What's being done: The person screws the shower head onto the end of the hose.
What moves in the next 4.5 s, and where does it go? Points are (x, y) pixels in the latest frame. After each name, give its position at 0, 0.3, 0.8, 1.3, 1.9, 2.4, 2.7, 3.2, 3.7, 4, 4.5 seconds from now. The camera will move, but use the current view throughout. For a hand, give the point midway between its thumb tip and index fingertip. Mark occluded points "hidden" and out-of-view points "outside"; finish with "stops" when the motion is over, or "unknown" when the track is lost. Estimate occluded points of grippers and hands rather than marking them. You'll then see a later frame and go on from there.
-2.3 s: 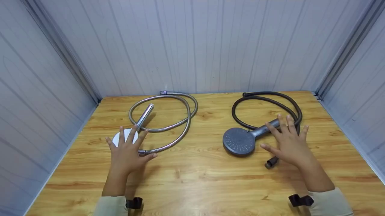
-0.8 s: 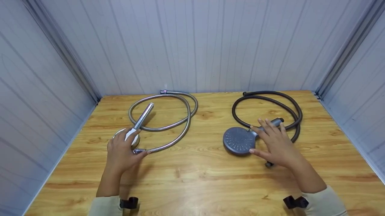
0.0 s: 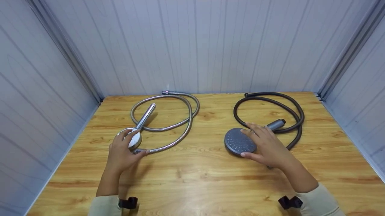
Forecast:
left hand: (142, 140) (141, 141) (139, 141) (137, 140) (134, 140) (135, 138) (133, 139) (132, 136) (133, 133) stops
right hand: (239, 141) (236, 142) (231, 142) (225, 143) (217, 143) (208, 147) (202, 147) (195, 149) (189, 149) (186, 148) (182, 147)

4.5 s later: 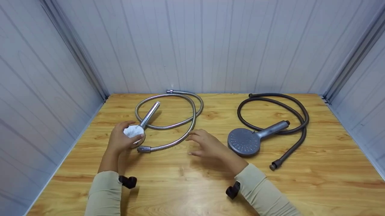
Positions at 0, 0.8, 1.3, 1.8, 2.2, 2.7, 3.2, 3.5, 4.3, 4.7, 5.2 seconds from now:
chrome shower head with white face: (144, 124) (144, 124) (144, 124) (144, 124) (143, 125) (142, 127) (142, 129) (142, 130) (142, 134) stops
right hand: (186, 146) (176, 148) (173, 148) (171, 147) (172, 147) (176, 147) (179, 147) (179, 147) (161, 150) (156, 151) (156, 156)

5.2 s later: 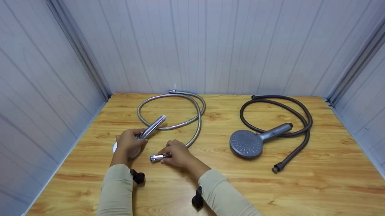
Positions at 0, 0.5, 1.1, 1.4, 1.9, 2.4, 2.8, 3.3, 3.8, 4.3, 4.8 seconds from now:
chrome shower head with white face: (143, 137) (143, 137) (143, 138) (143, 138) (144, 138) (146, 138) (148, 138) (150, 137) (152, 137) stops
left hand: (144, 133) (145, 135) (147, 133) (147, 133) (148, 134) (150, 135) (152, 134) (155, 134) (157, 135) (159, 136) (160, 137)
right hand: (157, 157) (164, 154) (166, 152) (168, 150) (170, 144) (173, 143) (176, 141) (181, 138) (187, 136) (190, 136) (192, 137)

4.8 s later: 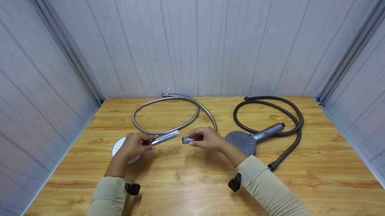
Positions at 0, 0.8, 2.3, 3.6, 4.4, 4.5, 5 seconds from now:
chrome shower head with white face: (149, 143) (151, 145) (154, 148) (158, 148) stops
left hand: (155, 141) (157, 143) (160, 147) (163, 148) stops

